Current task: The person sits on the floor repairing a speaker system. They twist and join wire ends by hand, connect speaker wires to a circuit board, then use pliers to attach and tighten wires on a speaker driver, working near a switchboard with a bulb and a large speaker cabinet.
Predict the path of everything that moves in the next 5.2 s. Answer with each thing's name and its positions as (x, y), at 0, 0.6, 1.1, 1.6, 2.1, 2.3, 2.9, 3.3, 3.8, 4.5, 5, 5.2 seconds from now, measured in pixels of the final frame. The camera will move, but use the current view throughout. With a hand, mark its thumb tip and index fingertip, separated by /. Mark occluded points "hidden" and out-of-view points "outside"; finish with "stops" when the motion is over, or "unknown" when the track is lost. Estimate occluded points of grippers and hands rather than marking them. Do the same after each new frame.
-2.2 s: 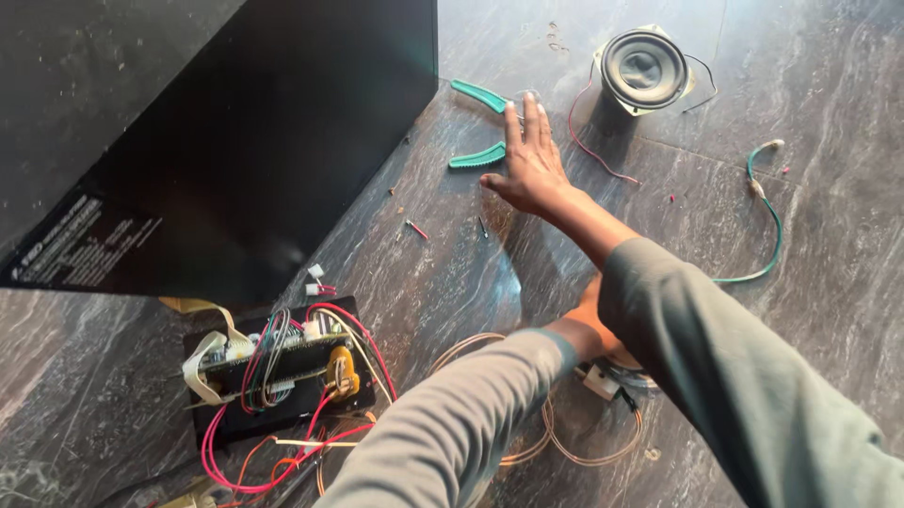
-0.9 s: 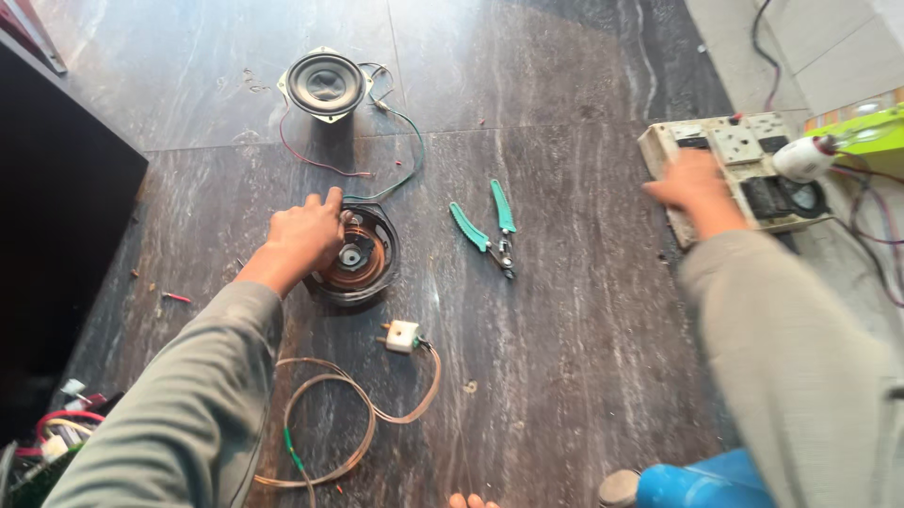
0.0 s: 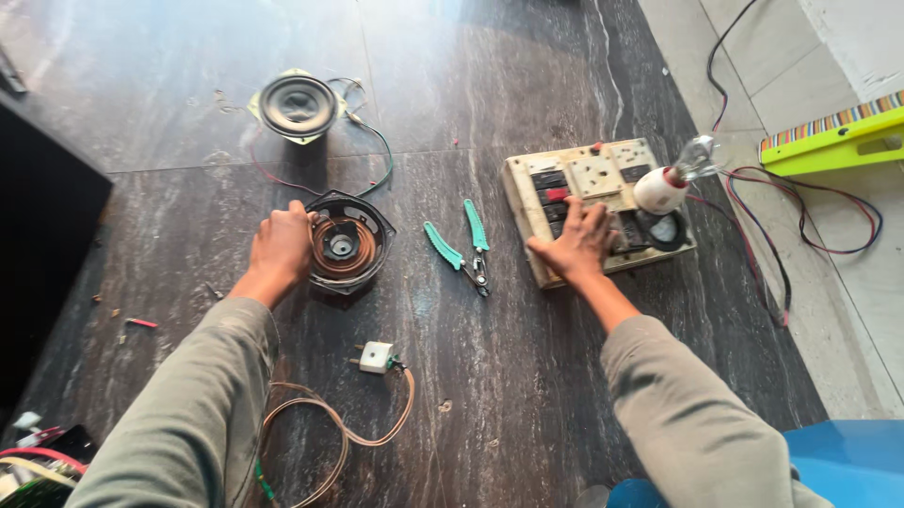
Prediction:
green-handled pliers: (468, 255) (468, 255) (448, 243) (418, 240) (444, 210) (422, 211) (425, 232) (427, 243) (456, 246) (427, 237) (418, 237) (413, 234)
black speaker driver with exposed copper-coloured centre: (342, 244) (357, 228) (304, 239) (286, 229) (326, 223) (326, 222) (312, 219) (314, 212) (337, 223) (343, 215) (347, 213) (359, 217)
switchboard with light bulb: (599, 209) (520, 213) stops
left hand: (315, 215)/(295, 222) (331, 223)/(310, 187) (271, 217)/(288, 178) (317, 225)/(330, 205) (332, 240)/(303, 200) (346, 247)/(316, 206) (364, 242)/(231, 221) (363, 243)/(236, 210) (307, 275)/(288, 200) (319, 260)/(298, 173) (319, 253)/(312, 167) (327, 252)/(340, 168)
right hand: (531, 244)/(572, 199) (422, 234)/(427, 221) (410, 287)/(403, 230) (403, 260)/(398, 248) (429, 209)/(435, 199) (413, 217)/(426, 209) (418, 276)/(400, 246) (432, 290)/(416, 231) (430, 269)/(429, 264) (430, 266)/(425, 261) (415, 267)/(409, 251) (413, 268)/(414, 261)

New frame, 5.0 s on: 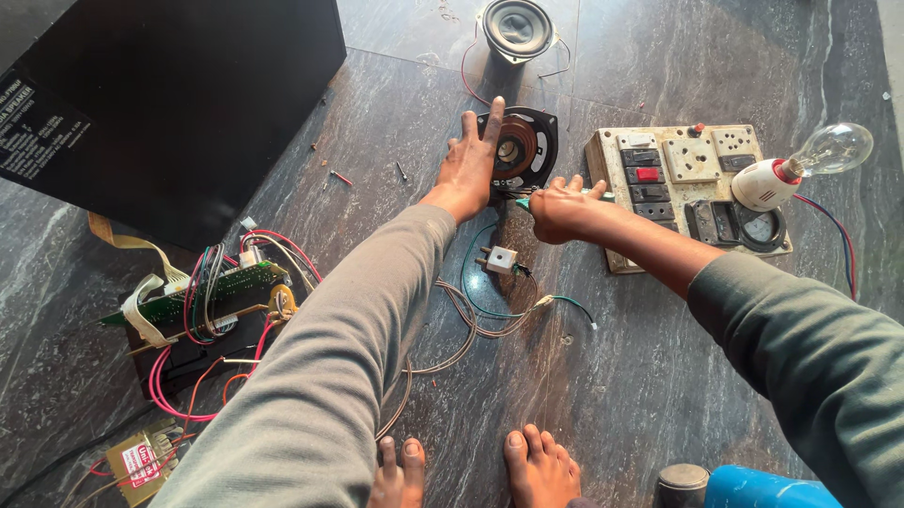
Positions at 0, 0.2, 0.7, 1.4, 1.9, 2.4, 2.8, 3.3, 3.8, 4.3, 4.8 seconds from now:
green-handled pliers: (534, 202) (529, 198) (537, 195) (542, 191) (540, 186) (545, 187) (549, 188) (555, 189) (553, 216) (554, 197) (570, 90)
black speaker driver with exposed copper-coloured centre: (511, 150) (523, 156) (525, 157) (529, 158) (529, 156) (539, 149) (541, 155) (539, 163) (536, 164) (498, 139) (490, 137)
left hand: (472, 180)/(499, 97) (480, 180)/(526, 105) (481, 185)/(537, 109) (498, 185)/(548, 112) (498, 183)/(544, 108) (512, 175)/(544, 104) (515, 174)/(562, 113) (513, 177)/(561, 114) (503, 181)/(557, 117) (471, 177)/(466, 89) (519, 150)/(530, 131)
right hand: (550, 220)/(544, 206) (546, 221)/(544, 216) (542, 214)/(535, 211) (552, 208)/(541, 201) (560, 207)/(546, 203) (547, 194)/(544, 193) (539, 195)/(539, 195) (578, 214)/(561, 211) (562, 235)/(564, 214) (555, 213)/(556, 220) (550, 117)/(552, 113)

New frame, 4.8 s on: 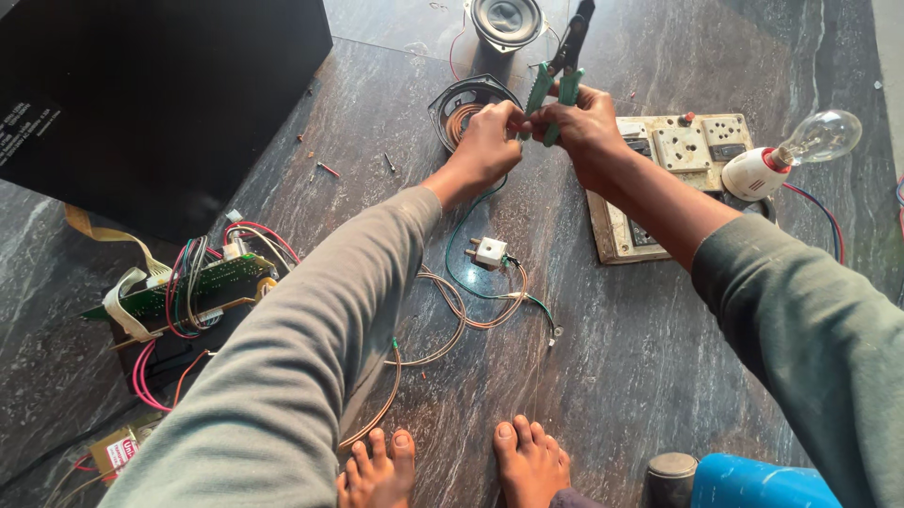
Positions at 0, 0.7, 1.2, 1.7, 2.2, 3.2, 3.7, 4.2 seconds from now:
green-handled pliers: (559, 78) (562, 63) (542, 65) (541, 63) (523, 47) (552, 45) (567, 139) (559, 168)
black speaker driver with exposed copper-coloured centre: (475, 123) (475, 123) (475, 123) (475, 123) (475, 123) (484, 119) (478, 123) (486, 137)
left hand: (510, 140)/(520, 121) (530, 133)/(517, 118) (467, 51)/(449, 50) (485, 85)/(467, 90) (483, 93)/(472, 99) (489, 126)/(459, 84) (460, 115)/(420, 91) (450, 125)/(442, 110)
right hand: (540, 105)/(542, 102) (545, 90)/(548, 79) (529, 79)/(530, 28) (526, 93)/(521, 23) (489, 72)/(503, 44) (531, 96)/(503, 62) (558, 155)/(539, 154) (549, 179)/(536, 189)

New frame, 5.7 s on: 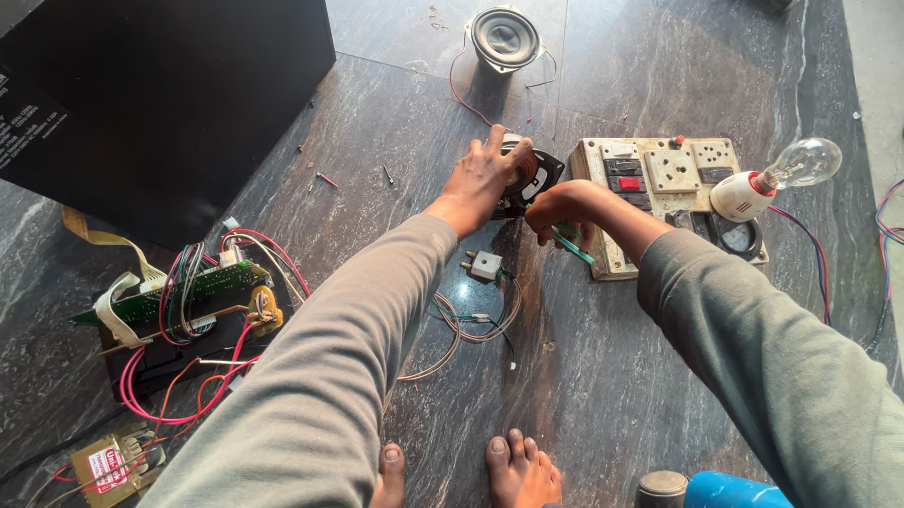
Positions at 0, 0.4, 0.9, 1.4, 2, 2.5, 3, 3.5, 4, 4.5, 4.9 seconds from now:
green-handled pliers: (559, 233) (560, 233) (564, 226) (562, 225) (560, 218) (564, 217) (559, 223) (527, 226) (542, 241) (533, 217) (511, 204)
black speaker driver with exposed copper-coloured centre: (521, 174) (524, 176) (525, 174) (524, 174) (523, 174) (522, 175) (530, 173) (526, 173) (526, 173) (522, 173) (485, 171)
left hand: (499, 176)/(529, 141) (494, 179)/(536, 136) (495, 187)/(544, 135) (497, 183)/(546, 135) (503, 178)/(549, 135) (508, 179)/(551, 135) (511, 176)/(554, 136) (497, 186)/(548, 139) (500, 182)/(550, 137) (493, 180)/(533, 125) (452, 171)/(450, 116)
right hand: (551, 237)/(541, 241) (542, 244)/(547, 239) (551, 236)/(556, 228) (548, 238)/(552, 234) (550, 224)/(548, 212) (548, 223)/(549, 226) (526, 216)/(547, 216) (529, 220)/(548, 217) (531, 255)/(557, 265) (535, 181)/(535, 239) (502, 206)/(518, 212)

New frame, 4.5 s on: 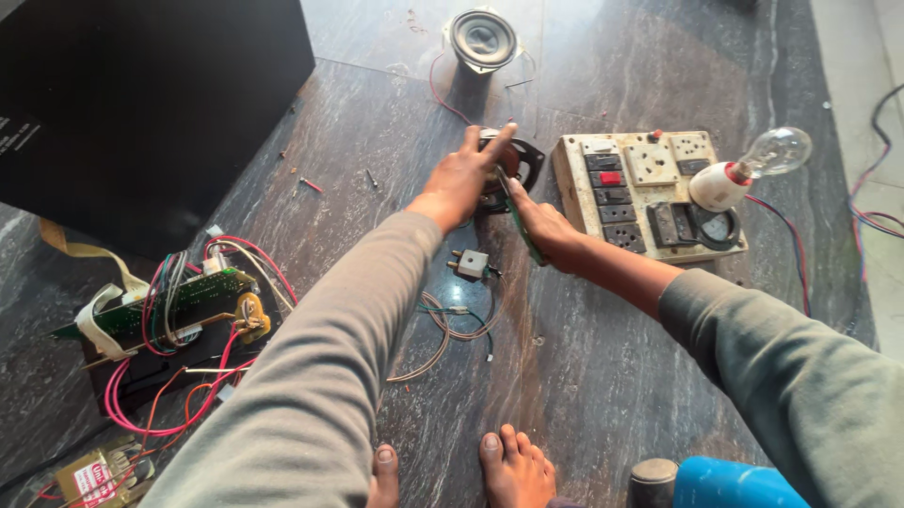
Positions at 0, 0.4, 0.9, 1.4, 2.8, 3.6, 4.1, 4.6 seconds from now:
green-handled pliers: (518, 214) (496, 202) (513, 114) (493, 83) (500, 105) (546, 229) (532, 245) (533, 243)
black speaker driver with exposed copper-coloured centre: (503, 169) (467, 170) (458, 170) (458, 170) (458, 170) (478, 176) (484, 186) (490, 193)
left hand: (478, 179)/(513, 123) (437, 171)/(432, 118) (482, 173)/(480, 128) (484, 114)/(480, 117) (465, 158)/(441, 136) (461, 173)/(454, 145) (459, 175)/(461, 154) (471, 178)/(477, 162)
right hand: (518, 178)/(522, 236) (487, 204)/(503, 210) (501, 116)/(507, 121) (481, 107)/(494, 102) (492, 136)/(483, 66) (548, 239)/(520, 226) (515, 252)/(505, 242) (517, 245)/(520, 245)

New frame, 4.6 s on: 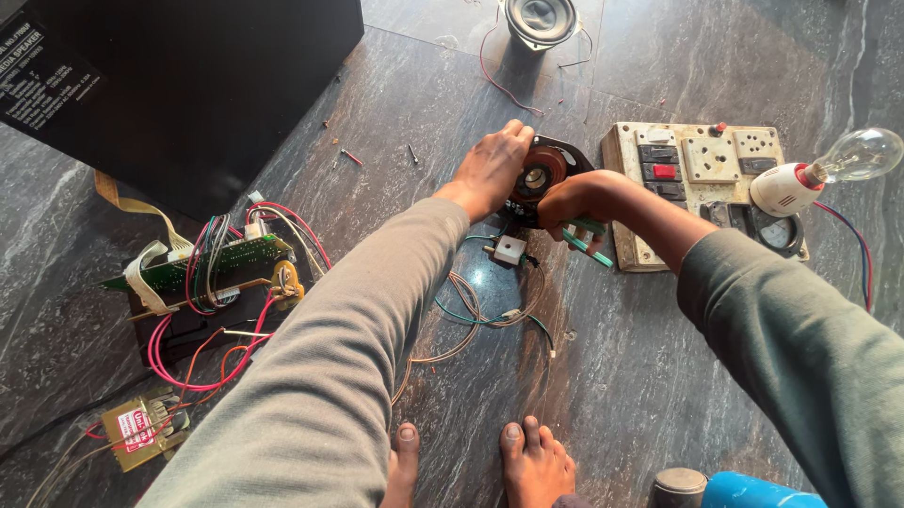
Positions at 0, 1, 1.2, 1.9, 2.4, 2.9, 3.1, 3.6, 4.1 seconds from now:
green-handled pliers: (572, 234) (564, 242) (569, 244) (566, 242) (576, 241) (570, 234) (568, 238) (570, 255) (575, 267)
black speaker driver with exposed copper-coloured centre: (538, 178) (539, 183) (538, 184) (537, 183) (539, 184) (539, 182) (540, 187) (554, 185) (555, 186)
left hand: (514, 161)/(522, 145) (517, 165)/(528, 147) (517, 162)/(526, 147) (515, 164)/(522, 146) (520, 166)/(527, 154) (524, 171)/(531, 155) (524, 169)/(531, 154) (537, 165)/(545, 154) (538, 172)/(551, 153)
right hand: (555, 234)/(557, 235) (543, 241)/(536, 243) (549, 247)/(543, 242) (548, 245)/(545, 245) (552, 243)/(547, 241) (549, 241)/(548, 241) (547, 243)/(544, 240) (548, 247)/(542, 247) (532, 241)/(547, 241)

